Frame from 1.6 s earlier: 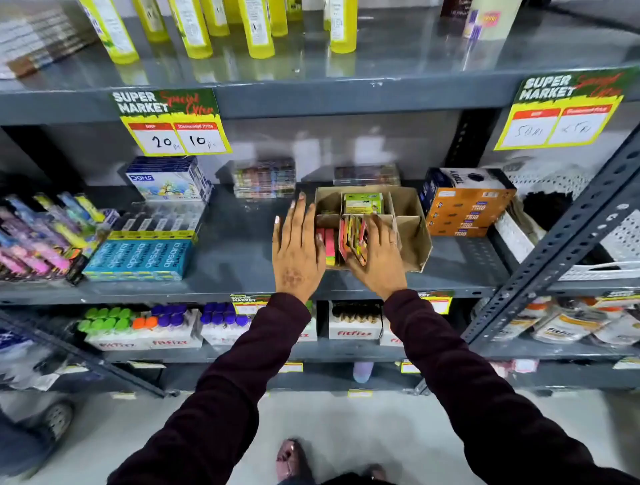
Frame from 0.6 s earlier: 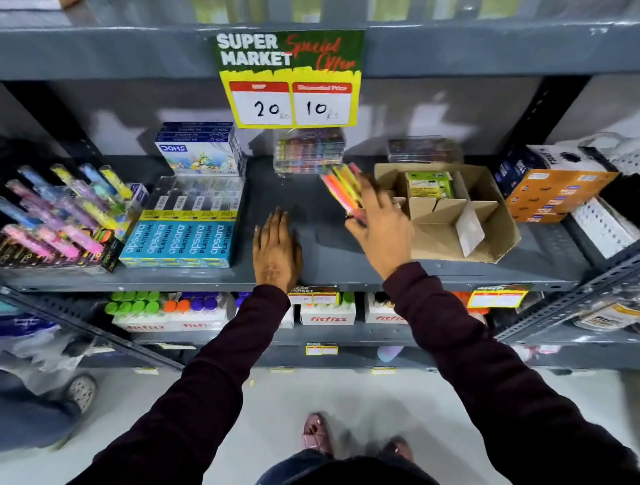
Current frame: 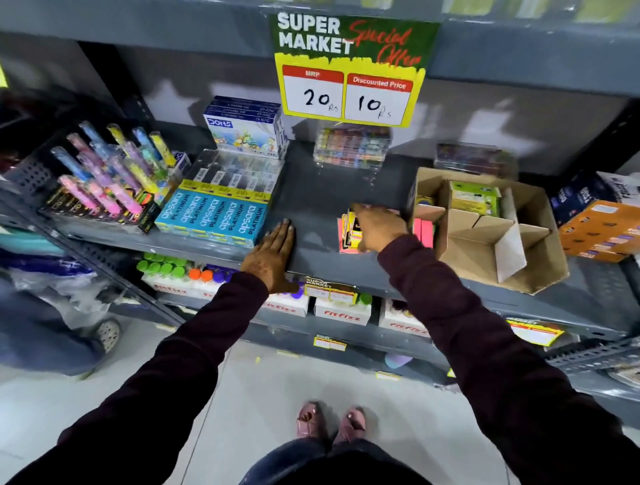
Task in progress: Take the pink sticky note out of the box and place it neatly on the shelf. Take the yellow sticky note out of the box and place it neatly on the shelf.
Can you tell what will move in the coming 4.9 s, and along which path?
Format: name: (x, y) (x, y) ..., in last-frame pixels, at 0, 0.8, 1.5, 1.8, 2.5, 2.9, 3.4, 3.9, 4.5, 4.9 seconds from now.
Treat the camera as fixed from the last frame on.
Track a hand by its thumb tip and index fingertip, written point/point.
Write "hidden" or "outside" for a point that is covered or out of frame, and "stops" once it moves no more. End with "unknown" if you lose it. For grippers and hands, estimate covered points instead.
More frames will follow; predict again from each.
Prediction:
yellow sticky note pad: (354, 230) (361, 219) (361, 219) (356, 221) (347, 183) (349, 194) stops
yellow sticky note pad: hidden hidden hidden hidden hidden hidden hidden (366, 229) (358, 225) (345, 172)
orange sticky note pad: hidden hidden hidden hidden (363, 233) (363, 233) (358, 233) (313, 228) stops
right hand: (366, 240)/(357, 207) (324, 193)/(317, 186) (363, 230)/(364, 202) (368, 243)/(372, 207) (366, 189)/(365, 184) (353, 226)/(365, 208) (357, 237)/(358, 222) (323, 242)/(316, 231) (365, 232)/(370, 206) (376, 179)/(372, 174)

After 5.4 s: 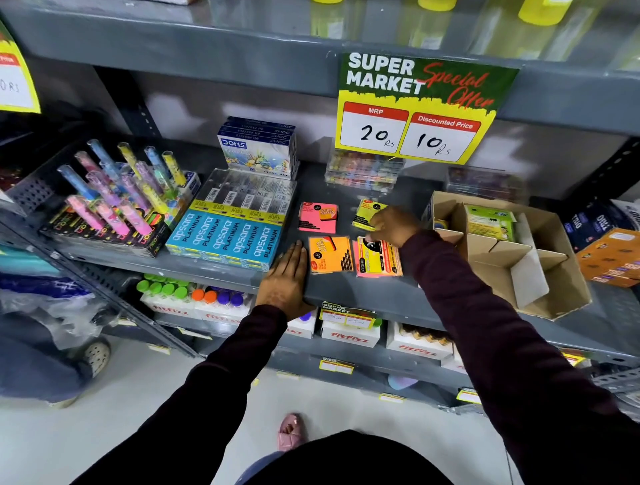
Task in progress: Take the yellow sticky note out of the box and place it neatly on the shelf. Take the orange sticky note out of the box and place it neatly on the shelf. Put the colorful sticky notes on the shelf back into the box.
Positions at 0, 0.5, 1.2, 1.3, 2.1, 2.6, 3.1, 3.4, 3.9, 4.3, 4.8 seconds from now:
pink sticky note pad: (357, 260) (357, 260) (357, 260) (357, 260) (369, 256) (363, 225) (320, 211) stops
orange sticky note pad: (379, 257) (379, 255) (321, 195) (315, 196) (328, 251) (328, 251) (328, 251) (328, 251) (334, 256) (440, 224) (484, 269)
left hand: (318, 307)/(300, 250) (317, 308)/(299, 249) (309, 285)/(300, 246) (308, 289)/(299, 246) (316, 307)/(299, 250) (315, 300)/(300, 246) (309, 282)/(300, 245) (318, 300)/(300, 246) (319, 309)/(299, 252) stops
right hand: (370, 237)/(375, 223) (381, 266)/(383, 234) (334, 194)/(325, 185) (331, 198)/(321, 189) (369, 267)/(373, 240) (364, 211)/(365, 205) (334, 205)/(342, 208) (327, 245)/(336, 224) (341, 279)/(358, 252) (432, 249)/(465, 263) (466, 272)/(487, 287)

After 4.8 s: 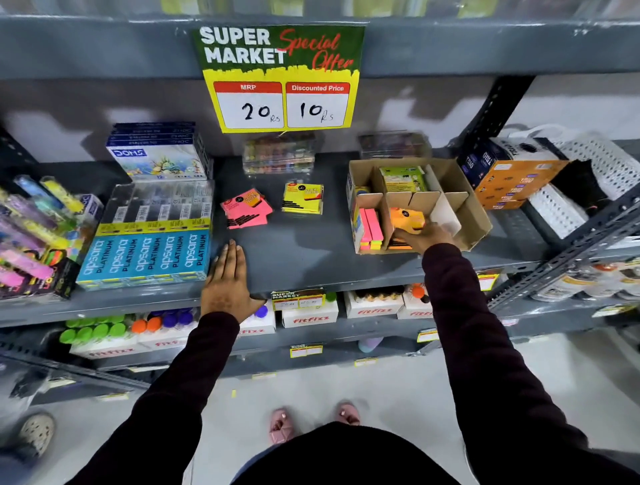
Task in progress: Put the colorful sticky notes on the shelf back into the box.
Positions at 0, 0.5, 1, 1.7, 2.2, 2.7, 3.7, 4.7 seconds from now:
pink sticky note pad: (246, 207) (246, 207) (240, 204) (276, 222) (410, 213) (405, 227) (406, 227) hidden
yellow sticky note pad: (303, 198) (303, 198) (303, 198) (303, 198) (303, 198) (303, 198) (295, 199) (409, 221)
orange sticky note pad: (406, 222) (399, 234) (399, 234) (399, 234) (399, 234) hidden hidden hidden
left hand: (268, 304)/(236, 250) (262, 296)/(234, 248) (250, 288)/(244, 268) (261, 299)/(235, 252) (268, 301)/(236, 248) (269, 300)/(236, 249) (268, 293)/(235, 247) (270, 302)/(235, 248)
right hand: (393, 228)/(414, 237) (293, 206)/(313, 210) (223, 227)/(261, 198) (279, 247)/(299, 224) (397, 224)/(420, 225) (403, 242)/(420, 233) (282, 213)/(322, 189) (396, 238)/(420, 215)

